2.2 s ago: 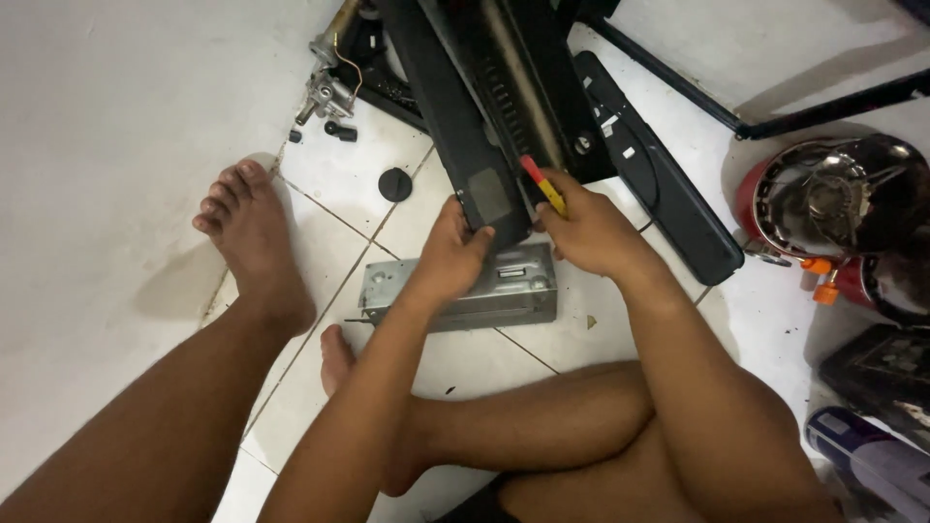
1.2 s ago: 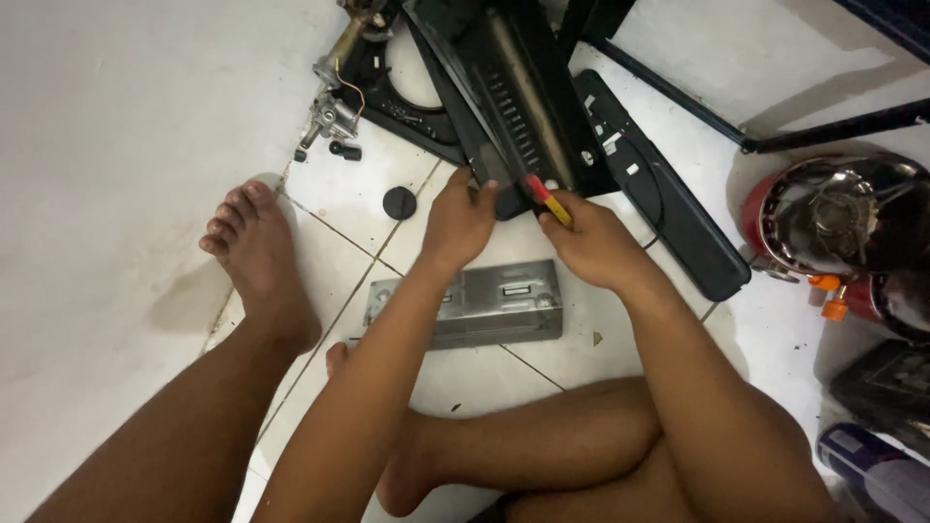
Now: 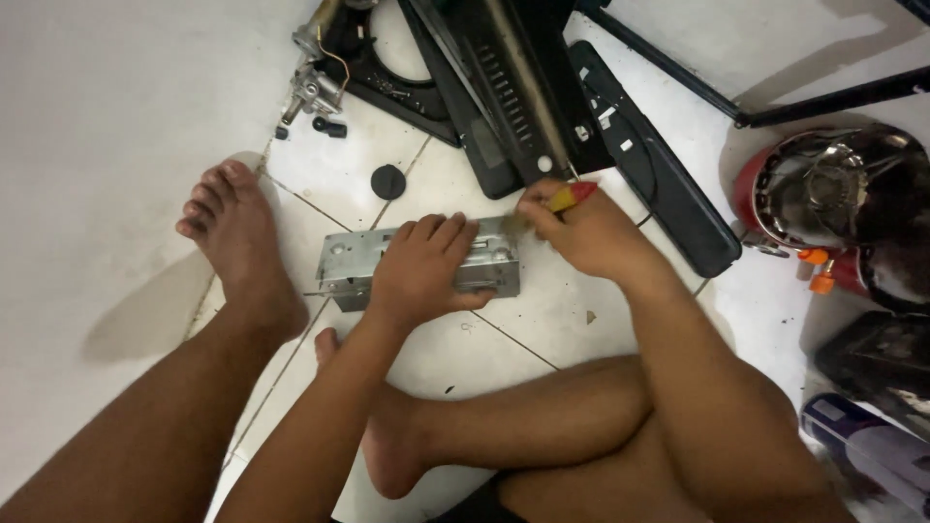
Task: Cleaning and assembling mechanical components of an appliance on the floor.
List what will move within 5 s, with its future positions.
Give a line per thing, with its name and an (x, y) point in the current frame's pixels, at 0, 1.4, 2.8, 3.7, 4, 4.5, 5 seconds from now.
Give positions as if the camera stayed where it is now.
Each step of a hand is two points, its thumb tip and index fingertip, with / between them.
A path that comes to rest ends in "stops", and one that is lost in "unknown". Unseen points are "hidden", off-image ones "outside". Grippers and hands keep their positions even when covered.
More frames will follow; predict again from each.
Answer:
yellow paintbrush with red tip: (554, 205) (565, 197) (568, 193) (558, 190) (570, 176) (577, 160) (573, 164)
silver sheet-metal bracket: (418, 264) (422, 263) (426, 264) (428, 267) (437, 246) stops
left hand: (490, 295)/(472, 224) (494, 294)/(476, 222) (503, 294)/(481, 223) (510, 289)/(487, 220) (496, 321)/(549, 248) (243, 189)/(237, 133) (238, 133)/(239, 145)
right hand: (525, 204)/(527, 213) (533, 204)/(547, 227) (526, 192)/(528, 203) (527, 183)/(525, 186) (544, 168)/(534, 162) (540, 152)/(533, 151) (545, 152)/(530, 150)

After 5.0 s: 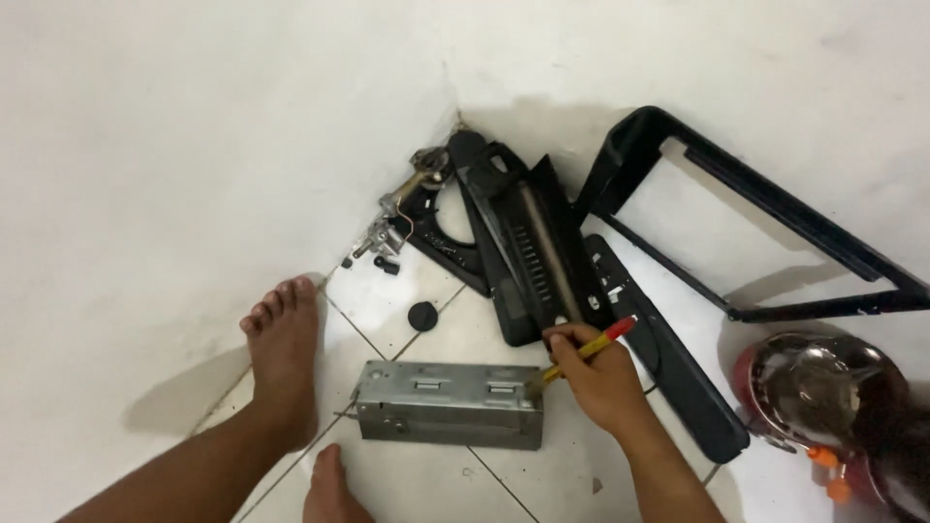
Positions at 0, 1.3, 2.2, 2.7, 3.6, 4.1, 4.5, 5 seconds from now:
yellow paintbrush with red tip: (580, 354) (585, 354) (588, 356) (592, 365) (635, 345) (606, 363) (633, 366) (578, 397)
silver sheet-metal bracket: (450, 405) (450, 405) (450, 405) (450, 405) (466, 405) (463, 396) (460, 400) (475, 431)
left hand: (310, 306)/(306, 311) (300, 364)/(299, 281) (303, 318)/(312, 322) (313, 417)/(303, 311) (314, 424)/(300, 313) (314, 429)/(302, 314) (313, 431)/(301, 315) (312, 437)/(303, 318)
right hand: (556, 342)/(543, 337) (562, 343)/(548, 340) (554, 345)/(548, 342) (565, 351)/(560, 368) (629, 323)/(603, 330) (573, 356)/(571, 362) (595, 347)/(586, 348) (552, 387)/(539, 393)

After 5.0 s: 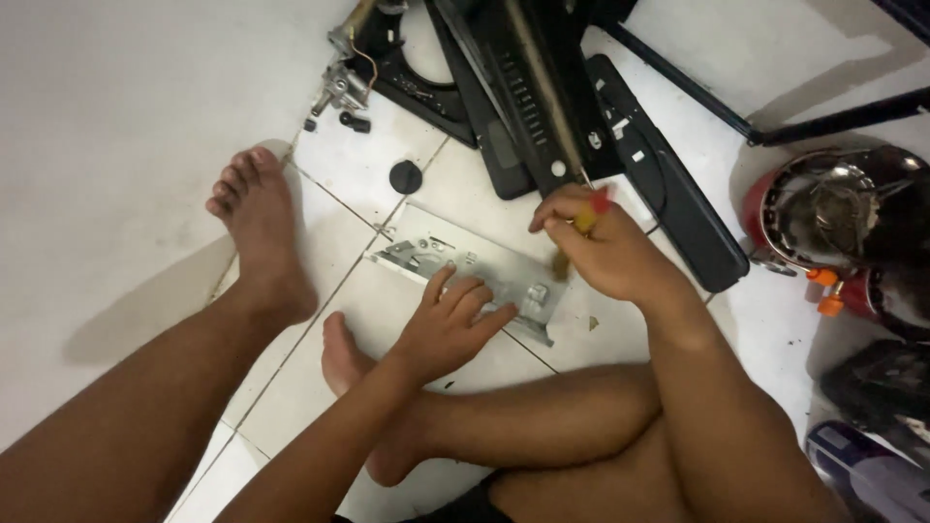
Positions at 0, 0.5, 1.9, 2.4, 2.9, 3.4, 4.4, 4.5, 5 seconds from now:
yellow paintbrush with red tip: (581, 228) (509, 251) (577, 258) (590, 198) (608, 166) (626, 169) (652, 165) (650, 166) (616, 164)
silver sheet-metal bracket: (468, 272) (472, 271) (465, 224) (408, 136) (428, 143) (466, 164) (483, 165) (480, 166) (464, 165)
left hand: (300, 290)/(261, 163) (330, 262)/(259, 173) (421, 199)/(427, 183) (333, 141)/(351, 104) (248, 136)/(313, 103) (203, 102)/(294, 124) (245, 105)/(339, 133) (238, 101)/(342, 119) (213, 78)/(364, 117)
right hand: (552, 218)/(537, 228) (510, 262)/(505, 225) (537, 264)/(525, 212) (542, 216)/(548, 203) (564, 171)/(575, 167) (588, 159)/(589, 121) (627, 150)/(622, 118) (624, 152)/(622, 119) (581, 143)/(576, 142)

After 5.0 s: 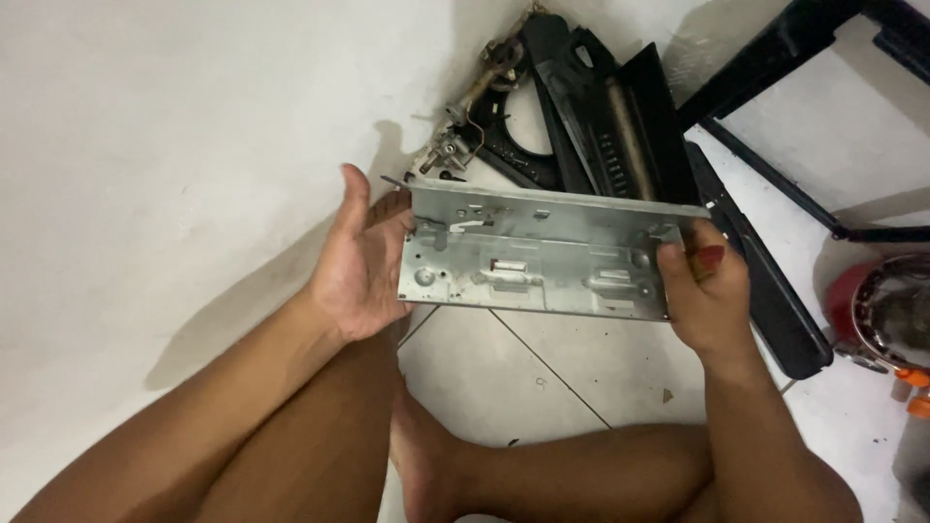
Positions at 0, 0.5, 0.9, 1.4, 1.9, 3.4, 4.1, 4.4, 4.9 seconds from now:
yellow paintbrush with red tip: (696, 267) (684, 260) (701, 263) (696, 262) (700, 256) (648, 279) (663, 302) (645, 308) (636, 314)
silver sheet-metal bracket: (543, 251) (535, 244) (547, 245) (550, 262) (552, 250) (515, 262) (526, 313) stops
left hand: (350, 167)/(457, 201) (380, 175)/(403, 211) (362, 172)/(451, 206) (367, 167)/(461, 211) (385, 184)/(458, 215) (377, 190)/(431, 212) (438, 250)/(453, 273) (445, 243)/(435, 223) (419, 195)/(424, 177)
right hand: (661, 243)/(654, 242) (649, 249)/(655, 238) (661, 241)/(662, 244) (660, 253)/(665, 204) (652, 250)/(661, 206) (607, 277)/(614, 243) (636, 311)/(627, 288) (627, 324)/(621, 301) (611, 335)/(614, 292)

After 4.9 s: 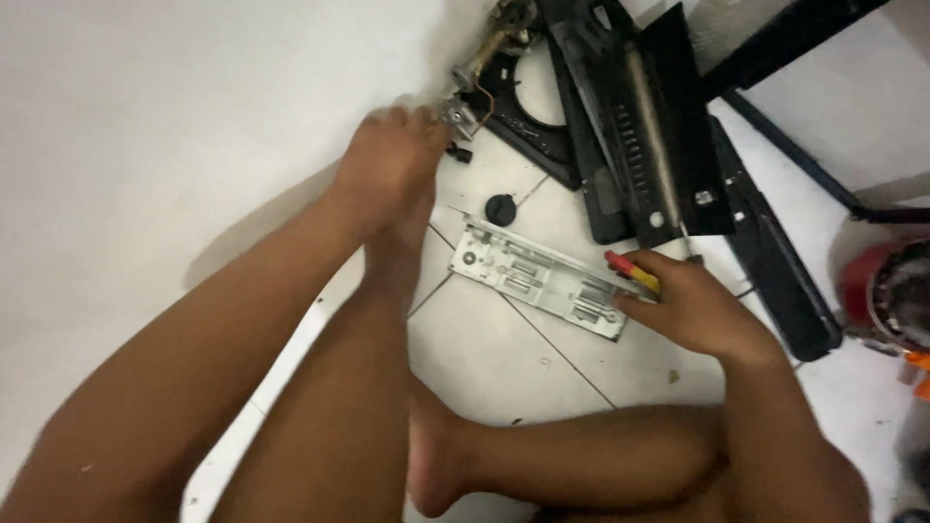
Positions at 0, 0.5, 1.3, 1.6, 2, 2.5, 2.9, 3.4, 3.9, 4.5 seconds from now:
yellow paintbrush with red tip: (648, 282) (646, 270) (634, 263) (634, 259) (675, 239) (542, 285) (533, 313) (521, 284) (537, 287) (552, 297)
silver sheet-metal bracket: (541, 278) (547, 265) (565, 259) (568, 261) (570, 270) (553, 275) (542, 280) (550, 286) (565, 293) (565, 293)
round gas burner with tube: (497, 35) (497, 35) outside (542, 10) (577, 95) (494, 180) (441, 169) (469, 194) (478, 167) (467, 146)
metal gas valve with copper pipe: (459, 118) (460, 127) (486, 127) (486, 129) (487, 145) stops
left hand: (428, 149)/(433, 129) (421, 143)/(412, 146) (495, 50)/(496, 32) (487, 42)/(481, 41) (495, 157)/(483, 152) (473, 245)/(488, 225) (440, 227)/(440, 209) (450, 216)/(438, 234) (460, 195)/(481, 207) (467, 189)/(463, 185)
right hand: (620, 302)/(626, 259) (620, 288)/(617, 254) (624, 286)/(613, 256) (624, 283)/(617, 252) (647, 252)/(652, 223) (551, 308)/(539, 277) (554, 324)/(524, 299) (553, 314)/(517, 294) (556, 336)/(536, 309) (621, 232)/(606, 225)

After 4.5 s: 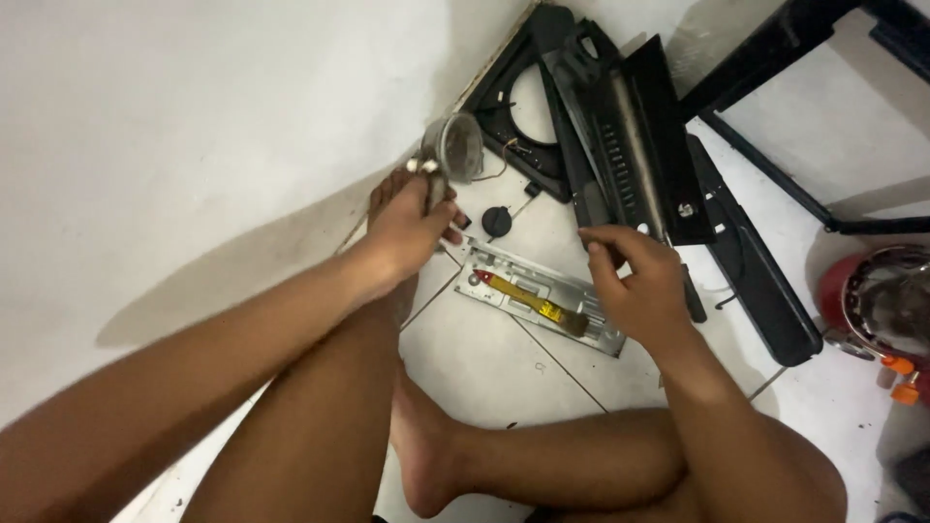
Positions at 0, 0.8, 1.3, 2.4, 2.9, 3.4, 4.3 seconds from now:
round gas burner with tube: (448, 163) (477, 134) (454, 125) (469, 164) (476, 173) (472, 167) (463, 162)
metal gas valve with copper pipe: (475, 164) (475, 164) (461, 164) (603, 244) (608, 260) (580, 280) (551, 295)
left hand: (453, 204)/(450, 201) (455, 167)/(458, 140) (437, 161)/(435, 145) (479, 164)/(501, 194) (518, 175)/(505, 217) (528, 181)/(505, 216) (531, 178)/(505, 206)
right hand: (596, 244)/(581, 237) (614, 245)/(597, 234) (612, 246)/(603, 225) (594, 265)/(608, 225) (575, 269)/(609, 241) (565, 282)/(584, 262) (533, 297)/(552, 267)

